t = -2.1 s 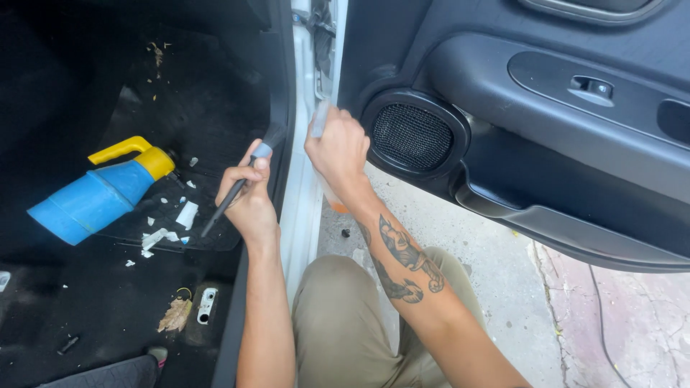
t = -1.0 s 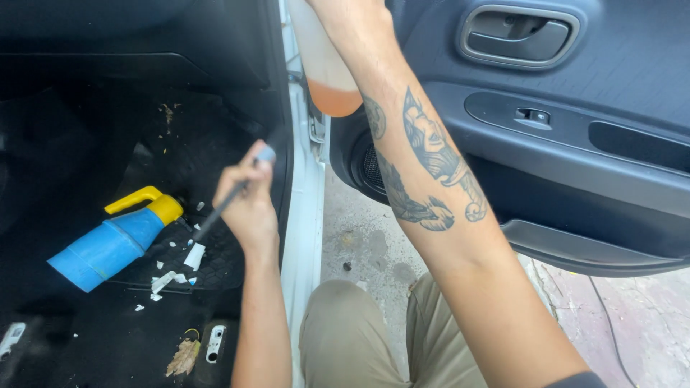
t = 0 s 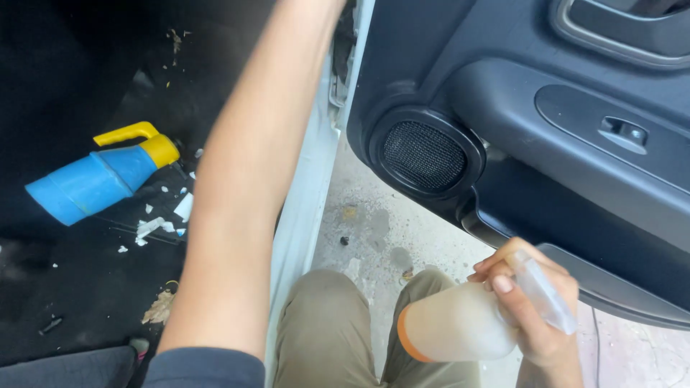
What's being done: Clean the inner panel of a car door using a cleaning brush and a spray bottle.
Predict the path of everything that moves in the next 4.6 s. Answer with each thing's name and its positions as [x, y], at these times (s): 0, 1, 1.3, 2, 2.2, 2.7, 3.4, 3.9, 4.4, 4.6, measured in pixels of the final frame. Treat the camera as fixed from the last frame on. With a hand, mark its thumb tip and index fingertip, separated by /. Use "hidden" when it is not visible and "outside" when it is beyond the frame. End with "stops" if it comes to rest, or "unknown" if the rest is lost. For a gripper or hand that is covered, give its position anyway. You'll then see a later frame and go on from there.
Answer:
black detailing brush: hidden [327, 155] [342, 96] [342, 107] [288, 97] outside outside outside outside outside
translucent spray bottle with orange liquid: [474, 318] [385, 207] [391, 211] [396, 173] [385, 146] [414, 111] outside outside outside outside
left hand: outside [338, 147]/[334, 150] [361, 90]/[355, 104] [365, 87]/[358, 100] [316, 77]/[309, 90] outside outside outside outside outside
right hand: [498, 282]/[484, 282] [387, 152]/[387, 169] [397, 155]/[395, 169] [401, 110]/[408, 136] [391, 80]/[399, 110] [428, 21]/[430, 67] outside outside outside outside

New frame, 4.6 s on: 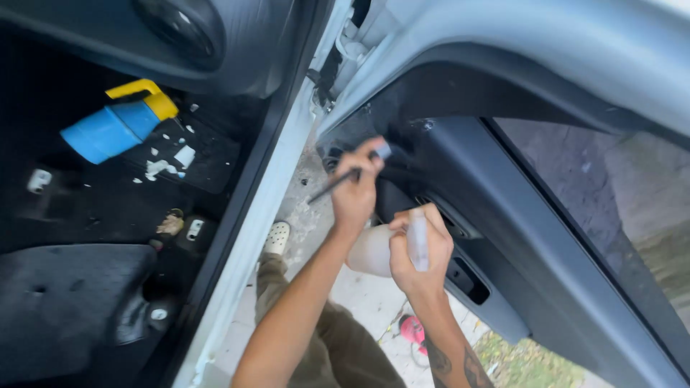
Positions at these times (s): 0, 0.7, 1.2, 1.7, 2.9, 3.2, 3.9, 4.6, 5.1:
black detailing brush: [354, 174] [352, 183] [335, 155] [321, 150] [358, 210] [353, 205] [356, 187] [380, 174] [235, 162]
translucent spray bottle with orange liquid: [384, 248] [379, 247] [374, 248] [364, 242] [372, 258] [373, 255] [369, 241] [387, 228] [326, 190]
left hand: [384, 156]/[377, 171] [368, 169]/[360, 174] [361, 150]/[354, 155] [339, 145]/[333, 150] [377, 195]/[372, 210] [375, 193]/[370, 207] [376, 179]/[368, 189] [397, 164]/[401, 177] [278, 139]/[273, 164]
right hand: [399, 233]/[388, 232] [390, 232]/[382, 229] [388, 233]/[379, 227] [376, 229]/[368, 224] [387, 244]/[376, 239] [389, 245]/[380, 240] [384, 231]/[376, 225] [400, 213]/[392, 207] [356, 130]/[355, 150]

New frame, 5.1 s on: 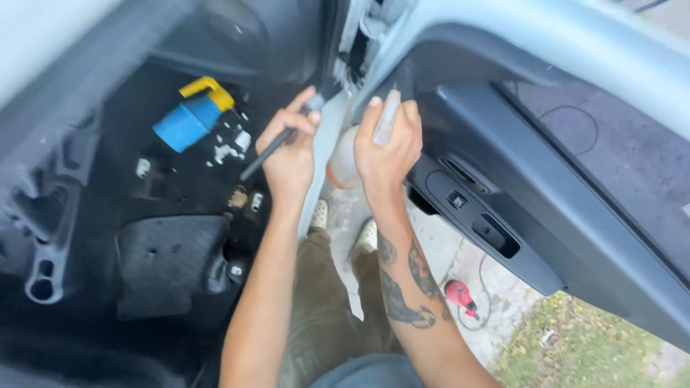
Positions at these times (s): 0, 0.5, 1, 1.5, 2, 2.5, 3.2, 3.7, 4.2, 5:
black detailing brush: [286, 135] [259, 154] [328, 107] [374, 80] [455, 124] [367, 62] [349, 67] [366, 111] [376, 132] [450, 158]
translucent spray bottle with orange liquid: [354, 151] [343, 126] [396, 164] [432, 201] [464, 206] [445, 187] [420, 180] [420, 183] [444, 193] [517, 227]
left hand: [315, 115]/[312, 134] [298, 149]/[286, 167] [375, 108]/[363, 120] [429, 75]/[418, 90] [500, 104]/[478, 123] [433, 67]/[418, 87] [382, 64]/[375, 65] [412, 94]/[401, 111] [402, 119]/[400, 133] [485, 124]/[481, 145]
right hand: [373, 101]/[375, 118] [393, 50]/[386, 75] [455, 86]/[437, 109] [501, 136]/[478, 159] [495, 167]/[480, 164] [482, 165]/[470, 157] [448, 154]/[436, 148] [455, 133]/[454, 157] [466, 158]/[453, 159] [524, 192]/[510, 192]

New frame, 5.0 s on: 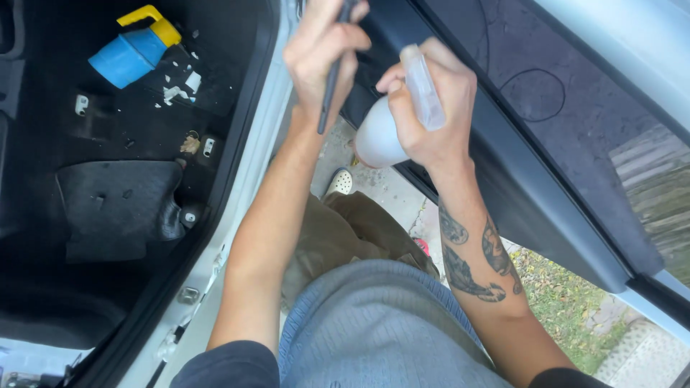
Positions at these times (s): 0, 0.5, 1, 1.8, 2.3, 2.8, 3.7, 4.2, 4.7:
black detailing brush: [336, 59] [337, 92] [382, 61] [368, 47] [360, 47] [331, 51] [252, 112] [299, 42] [385, 67]
translucent spray bottle with orange liquid: [388, 127] [401, 103] [422, 140] [434, 132] [427, 126] [423, 130] [359, 96] [353, 125] [384, 161]
left hand: [371, 22]/[364, 44] [366, 50]/[370, 55] [396, 14]/[406, 8] [386, 16]/[387, 8] [384, 0]/[379, 7] [338, 12]/[336, 22] [269, 102]/[281, 102] [319, 49]/[327, 41] [378, 40]/[393, 46]
right hand: [392, 88]/[382, 90] [412, 32]/[421, 58] [429, 108]/[418, 111] [440, 106]/[430, 108] [437, 107]/[425, 106] [434, 114]/[421, 109] [396, 22]/[379, 20] [368, 56]/[355, 86] [403, 135]/[398, 129]

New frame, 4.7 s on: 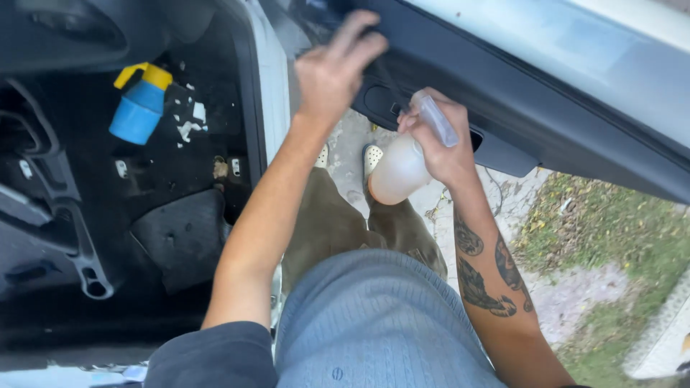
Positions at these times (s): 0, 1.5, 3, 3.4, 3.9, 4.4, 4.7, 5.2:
black detailing brush: [377, 65] [314, 81] [291, 196] [313, 195] [364, 224] [375, 238] [416, 259] [403, 307]
translucent spray bottle with orange liquid: [405, 162] [402, 159] [345, 165] [383, 173] [437, 188] [490, 204] [485, 225] [421, 223]
left hand: [361, 39]/[379, 40] [323, 75]/[324, 80] [301, 182]/[299, 184] [324, 180]/[322, 183] [368, 212]/[364, 209] [386, 235]/[385, 230] [423, 259]/[429, 253] [411, 307]/[419, 303]
right hand: [416, 130]/[409, 124] [419, 145]/[417, 145] [360, 145]/[357, 157] [399, 166]/[399, 172] [456, 180]/[453, 186] [507, 198]/[501, 199] [495, 208]/[493, 214] [425, 200]/[426, 206]

